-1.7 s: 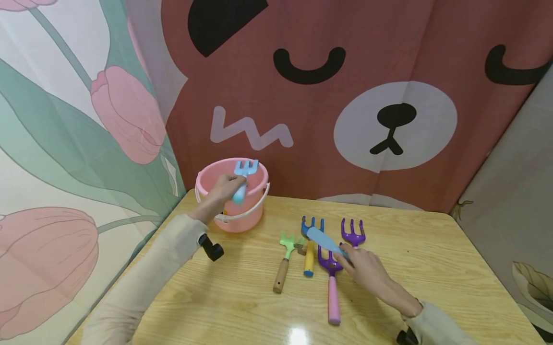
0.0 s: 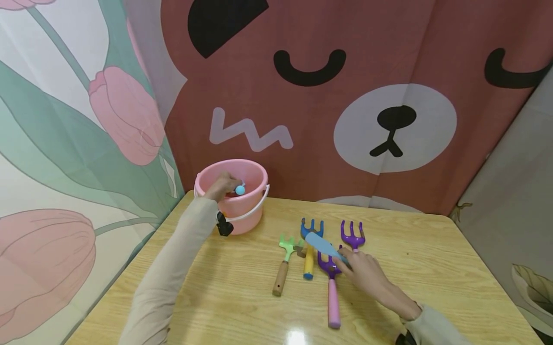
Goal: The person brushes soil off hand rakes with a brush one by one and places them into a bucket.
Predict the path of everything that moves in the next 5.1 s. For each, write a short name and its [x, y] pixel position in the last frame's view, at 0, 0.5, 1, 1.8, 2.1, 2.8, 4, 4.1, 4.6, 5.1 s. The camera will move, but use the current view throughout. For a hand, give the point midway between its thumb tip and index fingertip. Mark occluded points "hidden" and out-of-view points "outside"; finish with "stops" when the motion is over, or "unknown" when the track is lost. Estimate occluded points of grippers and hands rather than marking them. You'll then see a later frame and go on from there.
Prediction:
left hand: [241, 187] [235, 190] [238, 194] [239, 195] [239, 194] [239, 176] [247, 180] [248, 181] [252, 186] [261, 193]

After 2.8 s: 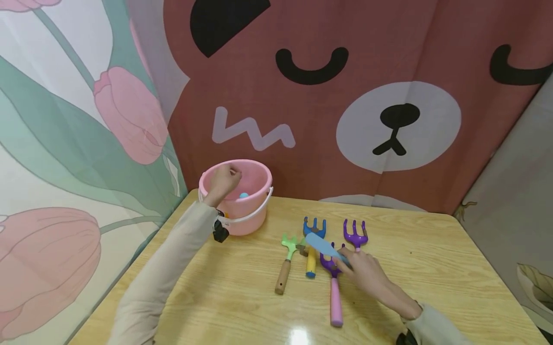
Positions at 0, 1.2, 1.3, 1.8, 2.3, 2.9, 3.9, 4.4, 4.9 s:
left hand: [241, 175] [249, 179] [250, 180] [254, 184] [263, 192] [273, 207] [281, 230] [282, 239] [283, 250]

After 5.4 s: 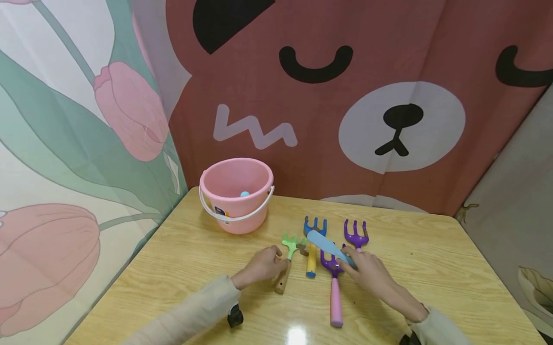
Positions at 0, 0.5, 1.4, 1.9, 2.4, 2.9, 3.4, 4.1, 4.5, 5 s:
green hand rake with wooden handle: [288, 261] [288, 260] [288, 260] [287, 259] [285, 257] stops
right hand: [343, 262] [342, 262] [344, 264] [344, 264] [344, 263] [344, 264] [337, 259] [330, 259] [327, 258] [333, 260]

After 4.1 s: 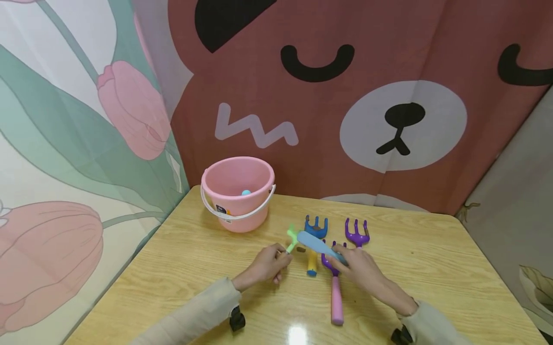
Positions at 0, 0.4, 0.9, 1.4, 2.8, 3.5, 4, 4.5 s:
green hand rake with wooden handle: [286, 253] [286, 251] [284, 251] [288, 252] [285, 248] [281, 245] stops
left hand: [293, 258] [294, 255] [293, 255] [294, 257] [292, 253] [287, 250] stops

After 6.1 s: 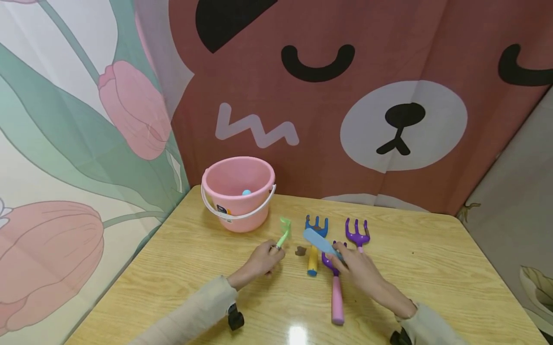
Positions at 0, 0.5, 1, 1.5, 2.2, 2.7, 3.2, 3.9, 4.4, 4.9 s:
green hand rake with wooden handle: [277, 247] [282, 252] [288, 252] [289, 253] [291, 254] [288, 250] [283, 240] [278, 220] [269, 200] [257, 185]
left hand: [286, 253] [291, 256] [296, 259] [296, 261] [297, 263] [295, 257] [291, 247] [287, 224] [278, 204] [265, 189]

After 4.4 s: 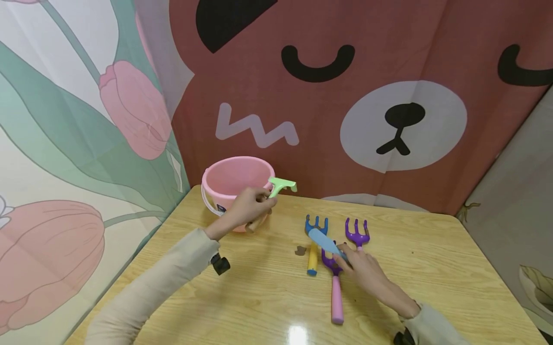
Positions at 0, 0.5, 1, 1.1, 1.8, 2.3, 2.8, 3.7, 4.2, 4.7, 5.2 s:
green hand rake with wooden handle: [269, 199] [257, 184] [244, 177] [243, 177] [239, 178] [243, 183] [242, 189] [242, 193] [242, 193] [242, 193] hidden
left hand: [278, 203] [265, 189] [250, 182] [248, 181] [244, 182] [240, 185] [237, 188] [239, 185] [237, 179] [241, 174] [251, 170]

